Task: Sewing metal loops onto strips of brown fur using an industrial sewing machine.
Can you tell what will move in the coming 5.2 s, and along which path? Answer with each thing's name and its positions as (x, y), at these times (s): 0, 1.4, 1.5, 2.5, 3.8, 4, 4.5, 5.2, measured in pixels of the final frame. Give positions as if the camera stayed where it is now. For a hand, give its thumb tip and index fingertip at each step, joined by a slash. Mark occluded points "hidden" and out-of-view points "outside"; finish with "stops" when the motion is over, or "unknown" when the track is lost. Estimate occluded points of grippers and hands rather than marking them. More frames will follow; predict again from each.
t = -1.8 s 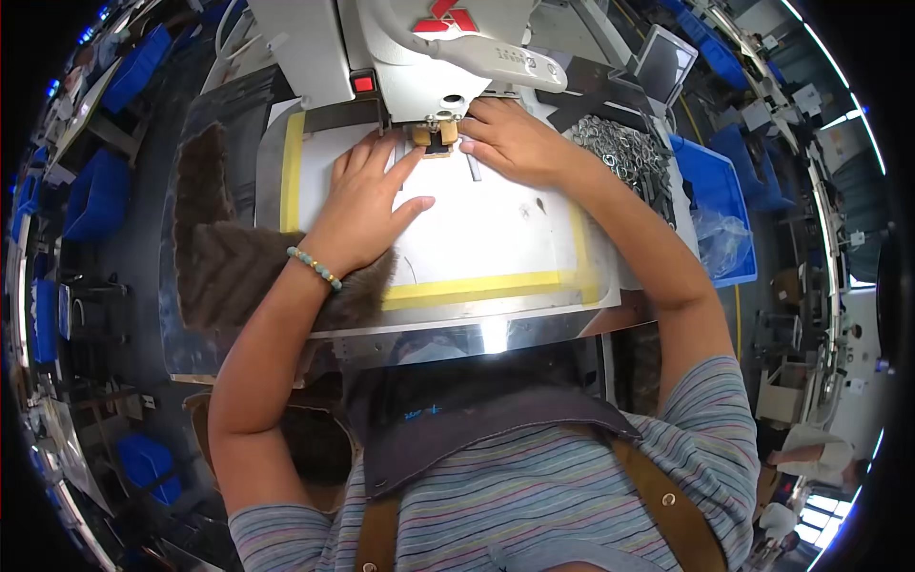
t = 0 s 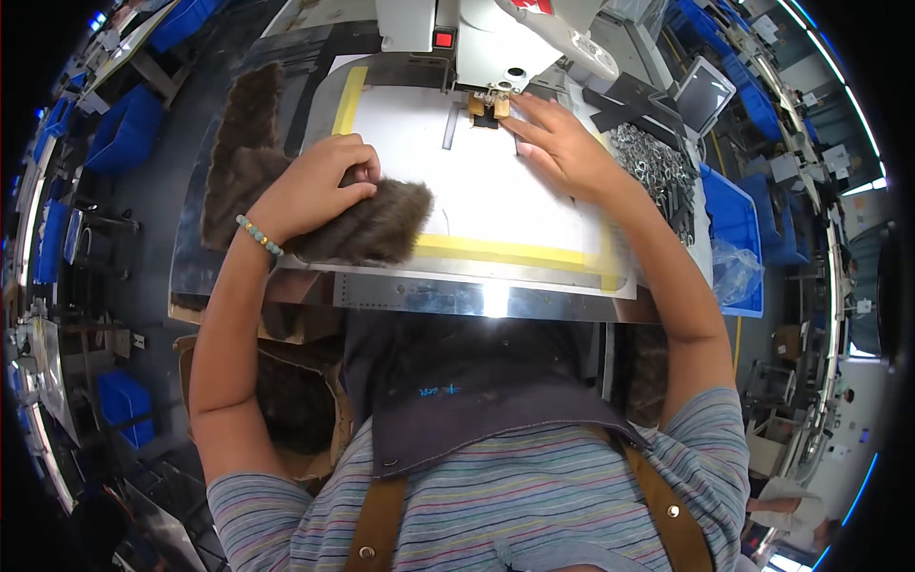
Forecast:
brown fur strip: (329, 217) (482, 259) (482, 260) (483, 258) (482, 253) (477, 246) (471, 240) (469, 239)
left hand: (365, 190)/(367, 174) (448, 208)/(447, 188) (456, 212)/(458, 196) (447, 208)/(463, 193) (451, 200)/(471, 183) (444, 174)/(464, 159) (443, 146)/(455, 140) (440, 143)/(454, 126)
right hand: (523, 147)/(508, 119) (497, 166)/(497, 122) (493, 167)/(495, 122) (509, 202)/(508, 182) (511, 201)/(513, 192) (514, 175)/(517, 169) (506, 151)/(509, 150) (509, 141)/(509, 136)

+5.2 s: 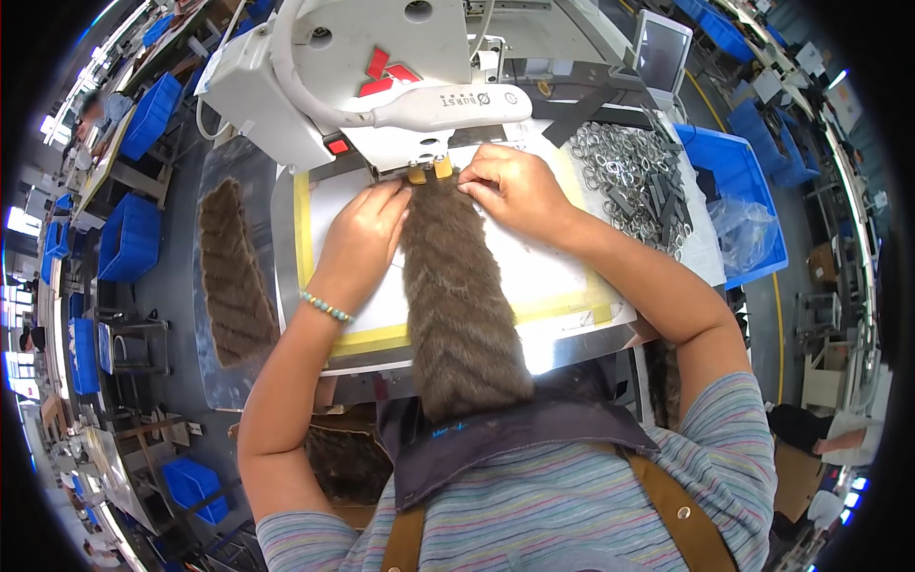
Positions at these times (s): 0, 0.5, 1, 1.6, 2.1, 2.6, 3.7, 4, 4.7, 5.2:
metal loop with black tab: hidden hidden hidden hidden hidden hidden (642, 173) (604, 159) (484, 163) (452, 192)
left hand: (400, 214)/(408, 193) (396, 218)/(403, 201) (389, 210)/(399, 190) (388, 211)/(396, 195) (388, 209)/(397, 192) (387, 208)/(396, 191) (410, 210)/(409, 197) (470, 232)/(473, 220) (448, 206)/(449, 203) (445, 207)/(440, 200)
right hand: (467, 188)/(466, 182) (470, 187)/(467, 180) (468, 195)/(462, 186) (475, 187)/(475, 180) (647, 175)/(642, 164) (647, 180)/(647, 172) (648, 172)/(648, 162) (611, 159)/(608, 147) (495, 155)/(488, 145) (477, 185)/(475, 176)

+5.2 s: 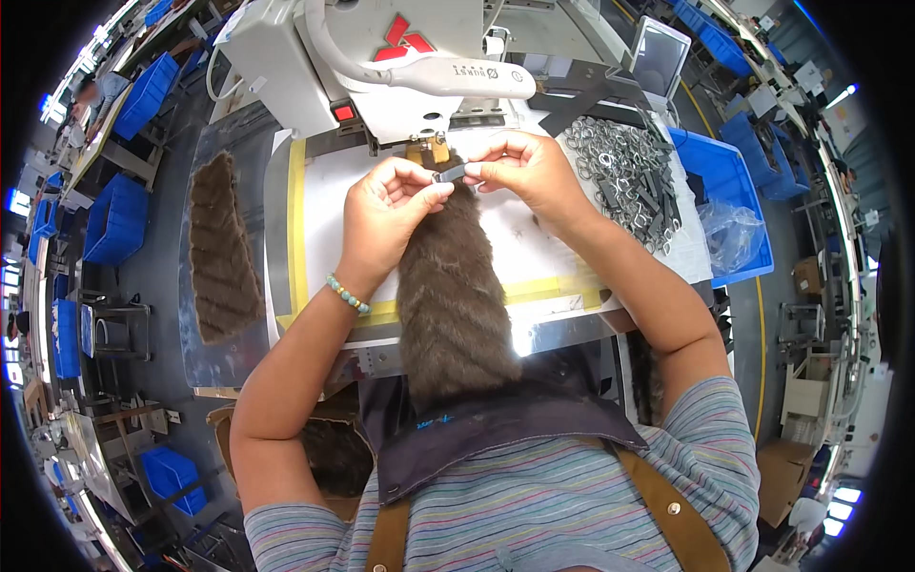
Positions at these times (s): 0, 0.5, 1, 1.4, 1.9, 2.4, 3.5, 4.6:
metal loop with black tab: (448, 174) (447, 175) (448, 182) (443, 176) (432, 181) (444, 182) (429, 169) (431, 161)
left hand: (439, 188)/(435, 181) (437, 188)/(437, 169) (437, 190)/(438, 176) (412, 172)/(431, 163) (416, 172)/(430, 174) (434, 188)/(431, 177) (431, 209)/(427, 190) (429, 212)/(436, 182)
right hand: (472, 169)/(470, 161) (472, 173)/(465, 169) (470, 179)/(461, 170) (464, 176)/(456, 172) (463, 210)/(450, 200) (462, 203)/(456, 196) (447, 183)/(441, 176) (453, 181)/(436, 163)

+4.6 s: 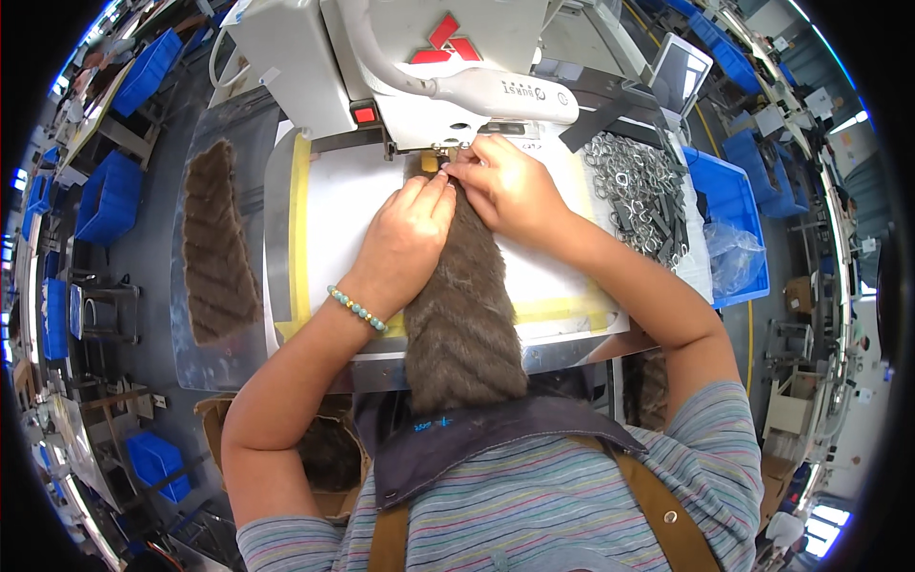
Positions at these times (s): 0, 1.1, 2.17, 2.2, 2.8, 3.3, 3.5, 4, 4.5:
brown fur strip: (462, 297) (462, 297) (462, 297) (462, 297) (462, 297) (462, 297) (462, 297) (461, 299) (478, 320)
metal loop with black tab: (445, 166) (441, 168) (443, 172) (444, 171) (446, 162) (444, 173) (446, 172) (447, 193) (503, 224)
left hand: (440, 219)/(448, 188) (434, 222)/(443, 191) (438, 218)/(444, 194) (439, 217)/(444, 194) (442, 204)/(446, 183) (442, 221)/(443, 201) (419, 202)/(418, 186) (425, 211)/(429, 190) (441, 238)/(449, 179)
right hand: (465, 187)/(450, 168) (478, 196)/(450, 172) (472, 198)/(449, 173) (473, 198)/(450, 173) (472, 186)/(455, 167) (479, 191)/(457, 174) (472, 186)/(463, 176) (468, 213)/(468, 205) (506, 207)/(524, 233)

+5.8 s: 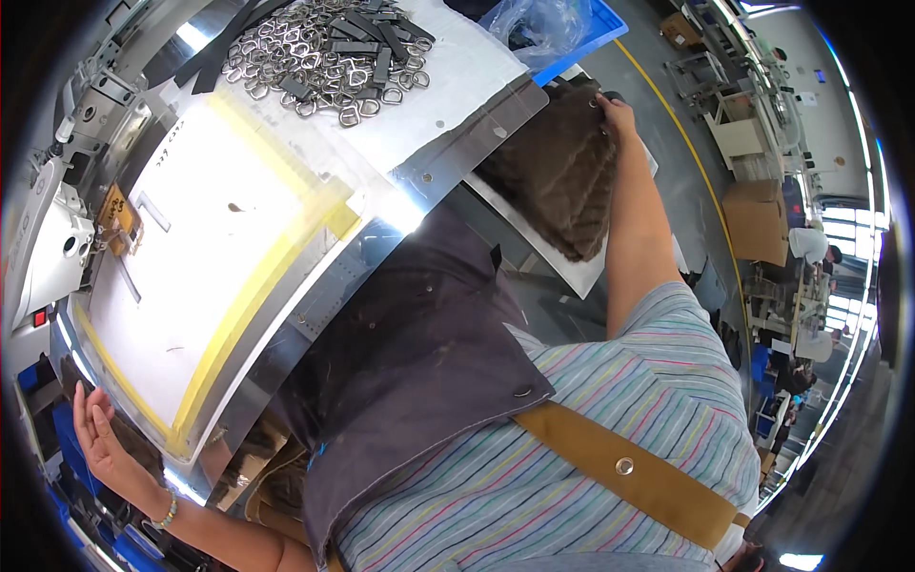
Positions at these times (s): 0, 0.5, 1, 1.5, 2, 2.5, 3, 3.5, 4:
brown fur strip: (575, 179) (592, 170) hidden hidden hidden hidden hidden hidden hidden
brown fur strip: (126, 436) (126, 436) (126, 436) (122, 407) (111, 472) (202, 428) (213, 421) (211, 412) (210, 407)
bunch of brown fur strips: hidden hidden hidden hidden hidden (232, 515) (228, 400) (226, 423) outside
left hand: (93, 407)/(79, 383) (105, 411)/(95, 392) (102, 432)/(93, 427) (113, 409)/(96, 409) (89, 476)/(54, 429) (190, 449)/(173, 461) (235, 415)/(240, 380) (227, 431)/(232, 414) outside
right hand: (592, 92)/(596, 104) (540, 122)/(569, 112) (559, 103)/(576, 87) (522, 147)/(524, 126) (682, 10)/outside (269, 117)/(237, 121) (192, 332)/(172, 351) (194, 336)/(172, 351) (199, 343)/(174, 361)

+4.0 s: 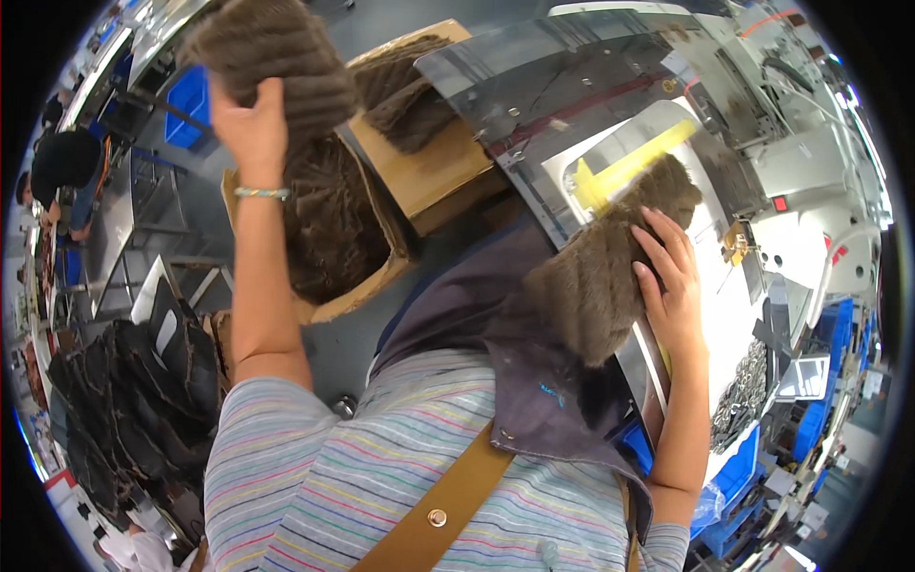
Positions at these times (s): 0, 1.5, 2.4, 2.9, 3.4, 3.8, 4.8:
brown fur strip: (612, 265) (617, 250) (628, 240) (618, 249) stops
bunch of brown fur strips: (274, 64) (615, 103) stops
black backing strip: hidden hidden (747, 322) (763, 310) (723, 267) (717, 271) (712, 251)
left hand: (275, 72)/(249, 53) (617, 244)/(658, 218) (637, 188)/(673, 190) (681, 258)/(699, 249) unknown
right hand: (638, 265)/(637, 229) (786, 389)/(790, 378) (743, 336)/(745, 335) (763, 324)/(763, 318) (718, 291)/(725, 277) (705, 286)/(726, 262) (707, 270)/(714, 256)

